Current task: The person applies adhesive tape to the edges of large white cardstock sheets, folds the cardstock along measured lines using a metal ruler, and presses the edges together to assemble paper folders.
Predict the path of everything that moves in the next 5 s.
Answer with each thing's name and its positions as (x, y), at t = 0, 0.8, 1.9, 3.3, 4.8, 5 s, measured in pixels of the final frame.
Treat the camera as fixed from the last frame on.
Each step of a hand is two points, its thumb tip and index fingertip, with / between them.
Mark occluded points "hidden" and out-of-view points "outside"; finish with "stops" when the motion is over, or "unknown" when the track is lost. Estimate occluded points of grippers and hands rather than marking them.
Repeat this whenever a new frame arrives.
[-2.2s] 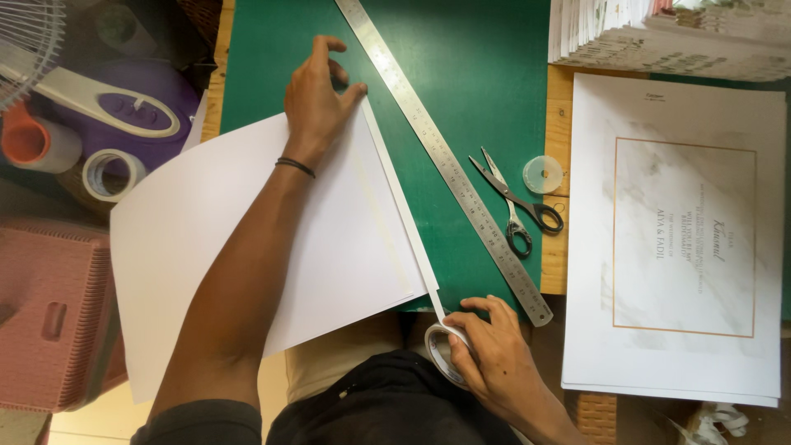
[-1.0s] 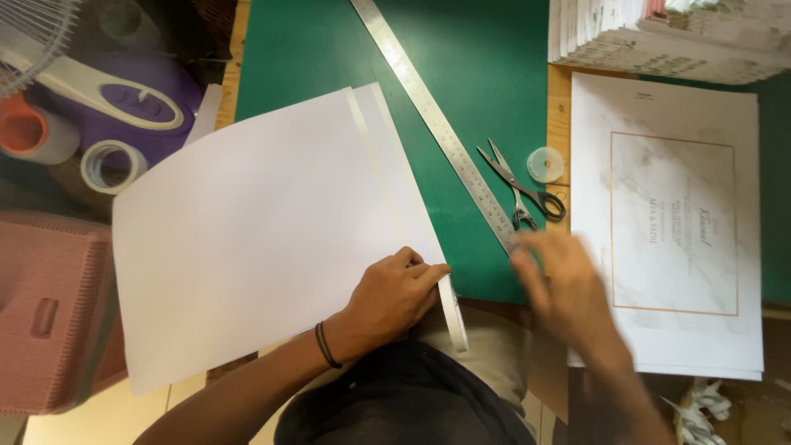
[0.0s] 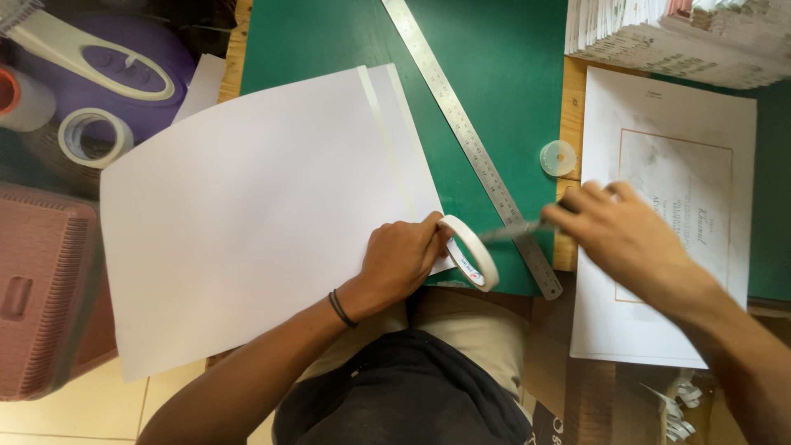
white printed cardstock sheets: (272, 216) (272, 216) (310, 191) (459, 293) (453, 390) (454, 389)
thin white tape roll: (468, 253) (551, 147) (546, 93) stops
black-handled scissors: (531, 227) (532, 176) stops
left hand: (450, 231)/(441, 235) (459, 262)/(447, 227) (139, 277)/(154, 271) (305, 315)/(250, 217) outside/(110, 440) outside/(140, 432)
right hand: (578, 231)/(548, 212) (548, 170)/(543, 152) (437, 367)/(432, 384) outside outside outside

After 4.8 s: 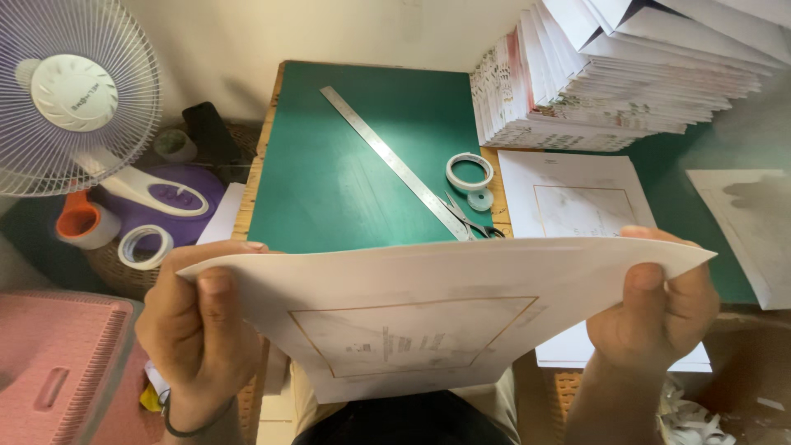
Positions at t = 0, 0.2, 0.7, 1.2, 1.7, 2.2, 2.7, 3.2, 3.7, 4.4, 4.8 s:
white printed cardstock sheets: (414, 331) (417, 331) (350, 276) (360, 267) (358, 263) (364, 260) stops
long metal ruler: (410, 180) (410, 180) (410, 180) (406, 154) (422, 161) stops
left hand: (216, 269)/(242, 254) (217, 266)/(249, 259) (219, 137)/(219, 167) (272, 164)/(274, 173) (311, 177)/(302, 151) (318, 193)/(309, 173) (305, 205)/(287, 186) (301, 209)/(292, 184) (301, 205)/(294, 185) (309, 205)/(293, 186) (317, 207)/(296, 189)
right hand: (654, 278)/(626, 253) (660, 280)/(619, 263) (432, 115)/(435, 131) (389, 148)/(390, 136) (335, 174)/(326, 171) (349, 178)/(352, 173) (384, 186)/(383, 185) (286, 172)/(289, 170) (287, 178)/(285, 165) (285, 178)/(293, 171) (355, 187)/(350, 182)

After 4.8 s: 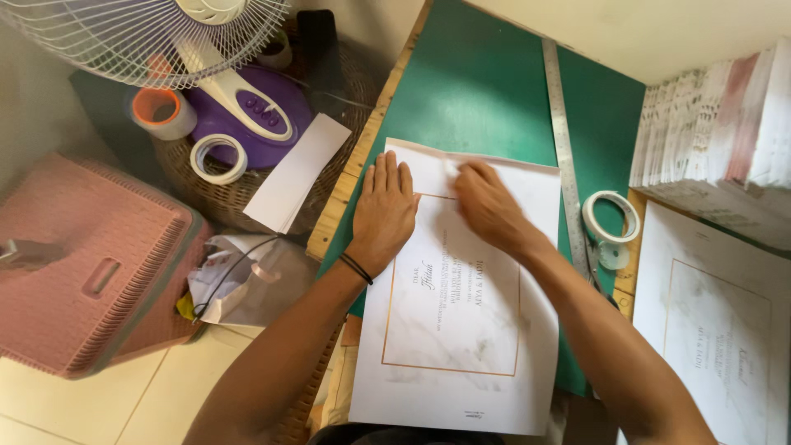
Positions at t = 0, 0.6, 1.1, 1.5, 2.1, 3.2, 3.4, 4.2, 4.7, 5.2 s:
white printed cardstock sheets: (457, 284) (457, 286) (452, 277) (449, 275) (446, 278) (446, 281) (446, 286) (449, 284) (497, 303) (593, 429)
left hand: (417, 193)/(400, 162) (412, 189)/(399, 163) (409, 181)/(394, 154) (414, 182)/(417, 144) (425, 188)/(407, 142) (394, 172)/(395, 156) (402, 173)/(396, 164) (431, 145)/(426, 108) (396, 142)/(404, 147) (363, 256)/(401, 244)
right hand: (470, 187)/(467, 179) (684, 301)/(697, 287) (481, 181)/(488, 149) (434, 166)/(439, 159) (492, 188)/(521, 172) (559, 187)/(594, 149) (492, 147)/(496, 128) (457, 162)/(450, 154) (712, 185)/(695, 148) outside

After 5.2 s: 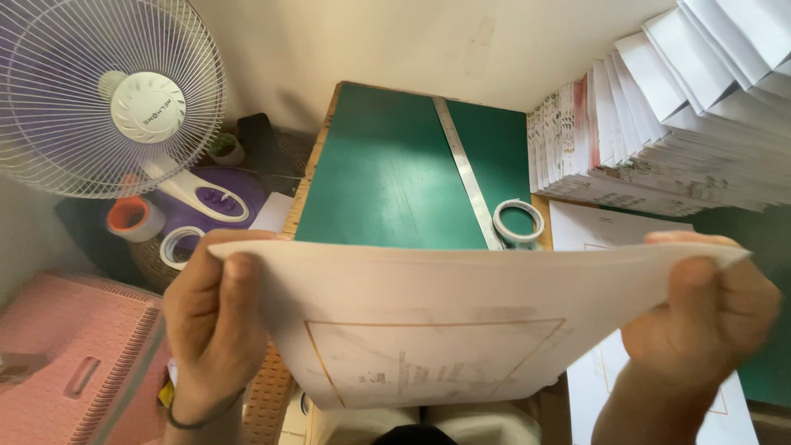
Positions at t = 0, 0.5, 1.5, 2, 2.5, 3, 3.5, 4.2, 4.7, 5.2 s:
white printed cardstock sheets: (433, 346) (389, 316) (402, 292) (401, 297) (401, 293) (400, 289) (397, 290) (403, 288) (400, 291) (398, 294)
left hand: (239, 254)/(274, 247) (298, 176)/(308, 186) (367, 203)/(369, 188) (347, 221)/(328, 199) (346, 225)/(332, 205) (354, 226)/(340, 205) (354, 227)/(339, 207) (354, 229)/(341, 207) (361, 227)/(340, 212) (359, 222)/(336, 202)
right hand: (698, 274)/(665, 263) (478, 173)/(490, 194) (376, 208)/(377, 199) (447, 202)/(451, 200) (346, 204)/(338, 196) (326, 189)/(326, 179) (324, 195)/(333, 188) (355, 196)/(356, 189) (651, 310)/(658, 305) (487, 216)/(487, 199)

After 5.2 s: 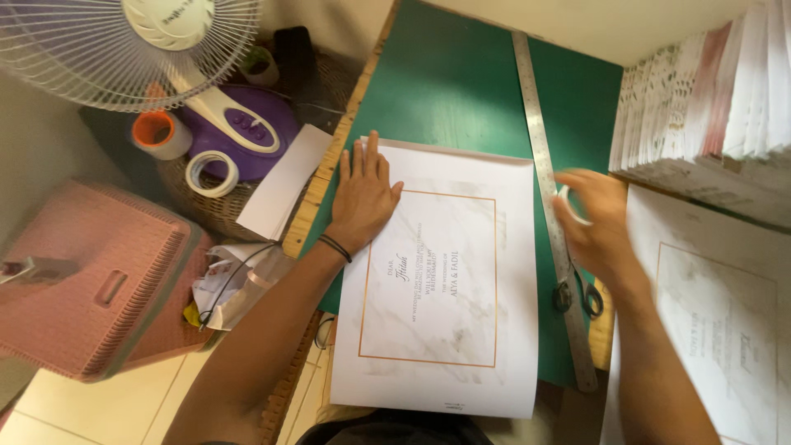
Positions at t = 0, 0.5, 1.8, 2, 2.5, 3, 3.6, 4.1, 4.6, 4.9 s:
white printed cardstock sheets: (435, 277) (434, 272) (436, 283) (439, 272) (439, 209) (441, 201) stops
long metal ruler: (548, 192) (548, 192) (548, 192) (542, 194) (457, 194) (450, 201) (448, 211) (448, 210) (448, 210) (460, 208)
left hand: (401, 184)/(378, 155) (397, 184)/(384, 167) (401, 191)/(386, 145) (461, 214)/(451, 163) (441, 138)/(441, 110) (437, 140)/(444, 106) (452, 140)/(443, 108) (452, 138)/(443, 105) (452, 140)/(443, 106) (461, 184)/(444, 128)
right hand: (560, 206)/(565, 183) (417, 164)/(423, 145) (500, 372)/(508, 331) (555, 389)/(563, 337) (458, 380)/(465, 325) (450, 349)/(462, 306) (452, 346)/(475, 293) (449, 347)/(474, 295) (452, 345)/(474, 296) (455, 331)/(473, 298)

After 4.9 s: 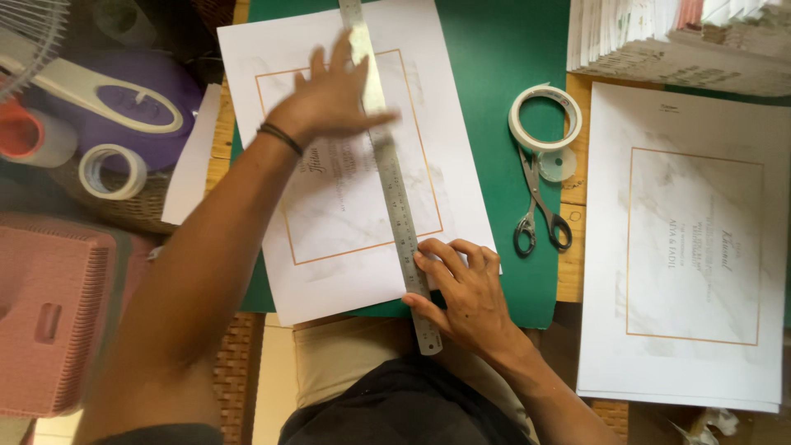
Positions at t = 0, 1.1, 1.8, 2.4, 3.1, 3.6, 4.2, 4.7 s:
white printed cardstock sheets: (356, 155) (354, 161) (350, 163) (352, 165) (331, 171) (320, 166) (325, 169) (324, 159)
long metal ruler: (386, 157) (401, 163) (392, 156) (498, 125) (393, 148) (397, 158) (392, 167) (393, 166)
small round translucent plastic lid: (557, 163) (557, 163) (557, 163) (557, 163) (566, 164) (472, 317) (514, 268) (479, 262)
left hand: (392, 122)/(361, 51) (393, 191)/(371, 90) (399, 180)/(358, 73) (352, 115)/(333, 76) (403, 193)/(376, 93) (405, 195)/(377, 96) (399, 203)/(374, 102) (401, 215)/(375, 106)
right hand: (404, 302)/(421, 259) (410, 19)/outside (423, 368)/(447, 309) (526, 308)/(525, 262) (547, 165)/(573, 165) (459, 308)/(460, 308) (508, 258)/(507, 249) (481, 299)/(467, 276)

